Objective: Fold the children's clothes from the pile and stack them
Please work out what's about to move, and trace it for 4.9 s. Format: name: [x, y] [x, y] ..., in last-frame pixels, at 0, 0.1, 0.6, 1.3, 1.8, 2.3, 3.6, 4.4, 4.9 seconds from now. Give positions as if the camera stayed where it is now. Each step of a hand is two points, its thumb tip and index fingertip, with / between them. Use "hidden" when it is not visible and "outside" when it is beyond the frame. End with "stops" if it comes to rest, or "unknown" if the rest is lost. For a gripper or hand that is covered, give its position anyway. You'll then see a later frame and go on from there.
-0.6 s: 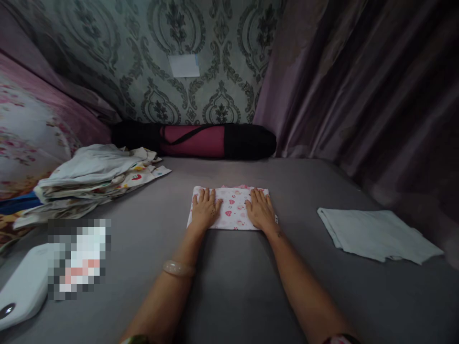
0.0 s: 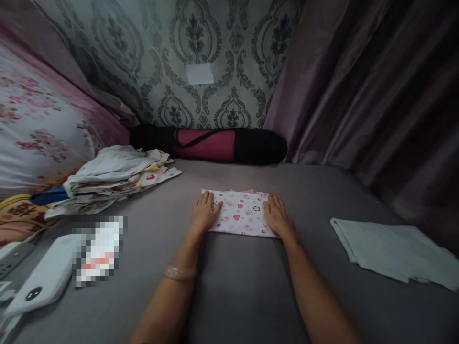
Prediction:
left hand: [220, 203]/[212, 194] [219, 201]/[212, 194] [236, 205]/[234, 194] [221, 199]/[215, 191] [206, 186]/[203, 184] [193, 188]/[192, 187] [210, 197]/[215, 190] [224, 203]/[220, 194] [217, 197]/[218, 198]
right hand: [266, 204]/[270, 197] [267, 203]/[270, 196] [247, 202]/[250, 192] [261, 201]/[264, 192] [244, 206]/[248, 195] [221, 210]/[227, 198] [224, 209]/[228, 196] [260, 207]/[266, 196] [269, 198]/[266, 195]

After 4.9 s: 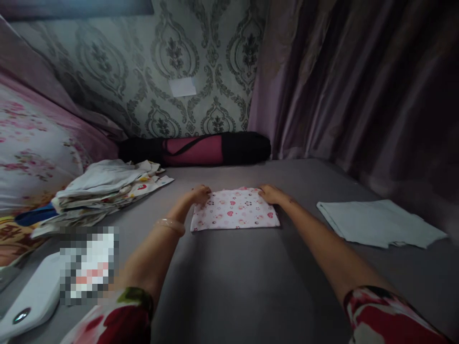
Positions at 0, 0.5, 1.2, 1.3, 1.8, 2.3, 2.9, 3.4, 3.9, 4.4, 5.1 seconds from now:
left hand: [210, 197]/[211, 198] [207, 197]/[208, 195] [197, 204]/[204, 204] [194, 216]/[204, 215] [231, 198]/[231, 190] [232, 199]/[227, 191] [229, 199]/[223, 191] [219, 198]/[213, 192] [206, 192]/[207, 189] [193, 192]/[195, 186] [200, 190]/[202, 184]
right hand: [259, 192]/[257, 190] [262, 192]/[259, 190] [277, 207]/[267, 206] [280, 220]/[266, 219] [235, 201]/[234, 191] [239, 199]/[238, 190] [250, 196]/[252, 187] [256, 195]/[259, 188] [233, 195]/[237, 187] [214, 198]/[221, 191] [204, 196]/[205, 188]

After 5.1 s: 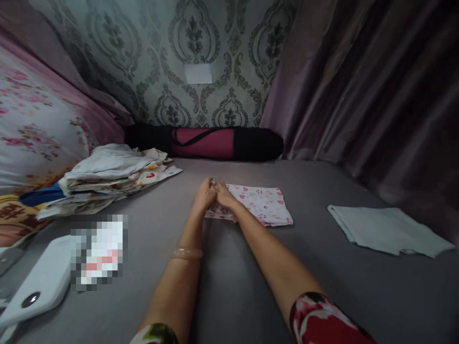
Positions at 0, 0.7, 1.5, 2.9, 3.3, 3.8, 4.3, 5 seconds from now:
pink patterned child's shirt: [247, 204] [247, 204] [247, 204] [247, 204] [247, 204] [248, 206] [245, 206] [330, 211]
left hand: [211, 185]/[213, 179] [239, 198]/[235, 190] [231, 196]/[224, 188] [239, 195]/[237, 188] [223, 192]/[217, 187] [213, 198]/[207, 204] [215, 202]/[209, 203] [292, 189]/[284, 191]
right hand: [216, 191]/[216, 183] [252, 195]/[252, 188] [244, 204]/[248, 193] [251, 194]/[251, 187] [265, 190]/[265, 187] [278, 203]/[284, 207] unknown

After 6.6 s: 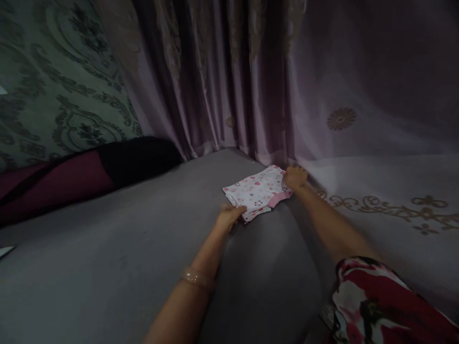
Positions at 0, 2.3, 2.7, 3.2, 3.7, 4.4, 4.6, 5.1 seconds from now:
pink patterned child's shirt: [260, 192] [224, 203] stops
white long-sleeved child's shirt: hidden hidden hidden outside [94, 219] [116, 244] [126, 240] [146, 227]
left hand: [249, 207]/[242, 215] outside outside outside [37, 230]/[45, 204] [104, 220]/[110, 226] [101, 219]/[114, 226] [114, 242]/[109, 229]
right hand: [283, 173]/[286, 171] [211, 209]/[209, 200] [186, 213]/[187, 206] [52, 223]/[63, 204] [133, 168]/[142, 179] [156, 216]/[159, 207] [147, 227]/[147, 221] [164, 197]/[169, 195]

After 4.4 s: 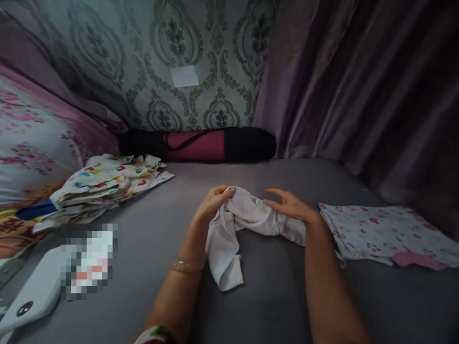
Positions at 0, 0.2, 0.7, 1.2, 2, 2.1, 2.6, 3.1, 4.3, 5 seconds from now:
white long-sleeved child's shirt: [251, 214] [249, 213] [259, 209] [248, 202] [235, 153] [244, 155] [239, 157] [240, 162] [237, 264] [237, 233]
left hand: [238, 190]/[236, 195] [237, 188]/[237, 196] [233, 207]/[232, 196] [215, 175]/[214, 181] [189, 123]/[186, 128] [193, 124]/[189, 128] [197, 118]/[195, 123] [197, 122]/[195, 128] [157, 156]/[164, 157] [206, 184]/[205, 186]
right hand: [265, 204]/[264, 196] [258, 209]/[253, 203] [275, 191]/[274, 190] [275, 187]/[274, 190] [287, 114]/[286, 117] [283, 119]/[284, 127] [294, 105]/[292, 113] [286, 116]/[285, 124] [277, 160]/[273, 166] [252, 187]/[253, 188]

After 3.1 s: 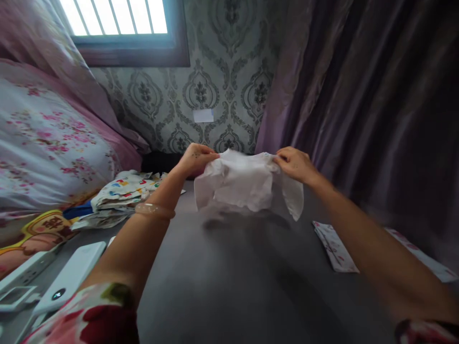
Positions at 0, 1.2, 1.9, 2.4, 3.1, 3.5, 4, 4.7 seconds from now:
white long-sleeved child's shirt: [245, 182] [244, 252] [239, 249] [236, 246] [236, 241] stops
left hand: [218, 153]/[215, 156] [194, 173]/[195, 175] [213, 202]/[212, 204] [218, 199]/[214, 202] [232, 204]/[234, 200] [258, 214]/[260, 212] [261, 216]/[259, 210] [264, 216]/[261, 208]
right hand: [276, 152]/[277, 157] [270, 180]/[269, 184] [253, 206]/[254, 208] [243, 201]/[244, 201] [291, 227]/[293, 228] [292, 247]/[294, 242] [315, 228]/[307, 230] [312, 214]/[314, 213]

